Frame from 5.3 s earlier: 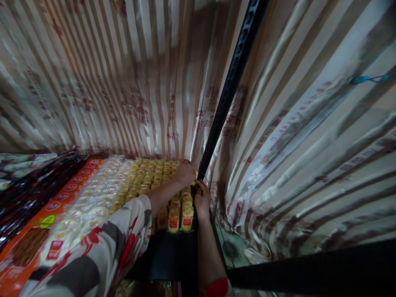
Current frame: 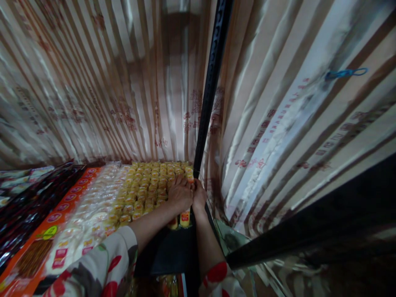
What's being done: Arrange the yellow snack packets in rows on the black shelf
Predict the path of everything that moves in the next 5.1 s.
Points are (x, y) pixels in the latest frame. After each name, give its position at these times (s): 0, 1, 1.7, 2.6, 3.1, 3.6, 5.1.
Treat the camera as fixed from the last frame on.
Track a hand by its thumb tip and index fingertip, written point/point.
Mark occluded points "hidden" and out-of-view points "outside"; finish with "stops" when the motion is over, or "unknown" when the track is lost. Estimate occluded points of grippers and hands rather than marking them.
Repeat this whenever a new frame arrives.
left hand: (192, 190)/(191, 186) (192, 187)/(192, 188) (185, 265)/(198, 247) outside outside outside outside/(141, 295)
right hand: (194, 185)/(193, 180) (193, 185)/(194, 176) (191, 242)/(188, 223) outside outside outside outside/(159, 274)

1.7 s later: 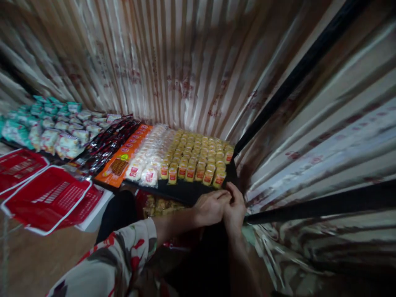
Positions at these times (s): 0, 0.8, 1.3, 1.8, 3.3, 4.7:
yellow snack packet: hidden hidden hidden hidden (190, 223) (232, 193)
left hand: (224, 205)/(236, 200) (149, 229)/(149, 226) (148, 228)/(150, 228) (152, 223)/(155, 222) (185, 214)/(187, 210) (232, 195)/(226, 193)
right hand: (226, 197)/(225, 186) (158, 227)/(155, 229) (159, 230)/(154, 228) (155, 226)/(154, 218) (198, 214)/(198, 205) (236, 187)/(236, 180)

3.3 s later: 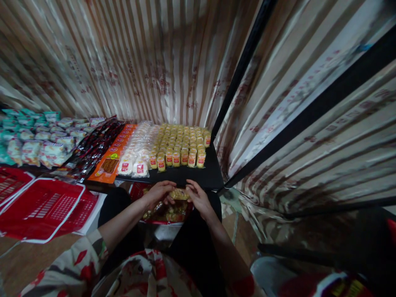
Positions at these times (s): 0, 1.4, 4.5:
yellow snack packet: (179, 195) (208, 163) (207, 142)
left hand: (175, 189)/(177, 186) (208, 164)/(205, 165) (208, 182)/(215, 173)
right hand: (186, 187)/(186, 182) (211, 159)/(213, 155) (208, 171)/(207, 164)

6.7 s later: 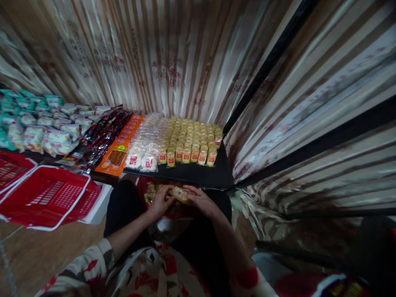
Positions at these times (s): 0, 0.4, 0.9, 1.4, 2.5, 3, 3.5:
yellow snack packet: (180, 195) (189, 190) (198, 181) (218, 164) (222, 144) stops
left hand: (173, 197)/(175, 189) (183, 193)/(182, 193) (199, 180)/(196, 187) (214, 167)/(215, 163) (238, 160)/(235, 151) (238, 165)/(237, 157) (229, 172)/(231, 165)
right hand: (184, 193)/(182, 187) (198, 183)/(193, 186) (206, 181)/(204, 178) (225, 165)/(227, 158) unknown

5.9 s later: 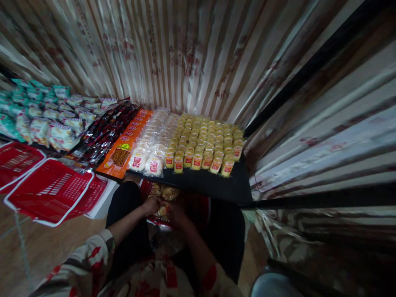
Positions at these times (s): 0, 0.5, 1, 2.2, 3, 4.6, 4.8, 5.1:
yellow snack packet: hidden (181, 218) (232, 189) (243, 157) (237, 156) stops
left hand: (160, 208)/(163, 208) (179, 209)/(184, 212) (232, 184)/(240, 185) (241, 173)/(244, 165) (227, 207)/(236, 201) (161, 204)/(163, 199) (163, 202)/(167, 198) (173, 205)/(179, 195)
right hand: (168, 213)/(161, 206) (186, 220)/(183, 211) (233, 190)/(229, 183) (244, 166)/(245, 157) (240, 175)/(242, 168) unknown

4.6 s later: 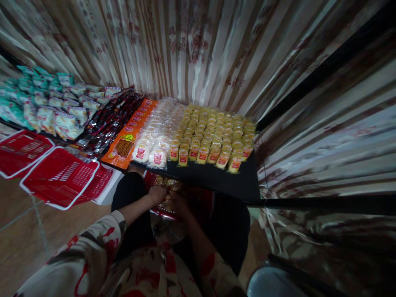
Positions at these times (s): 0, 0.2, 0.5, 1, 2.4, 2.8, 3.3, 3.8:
yellow snack packet: hidden (172, 196) (180, 198) (214, 189) (248, 159) stops
left hand: (164, 196)/(166, 191) (166, 194)/(170, 191) (175, 198)/(182, 188) (210, 189)/(219, 178) (237, 177)/(249, 171) (239, 180)/(249, 176) (206, 200)/(215, 199) (163, 194)/(164, 191)

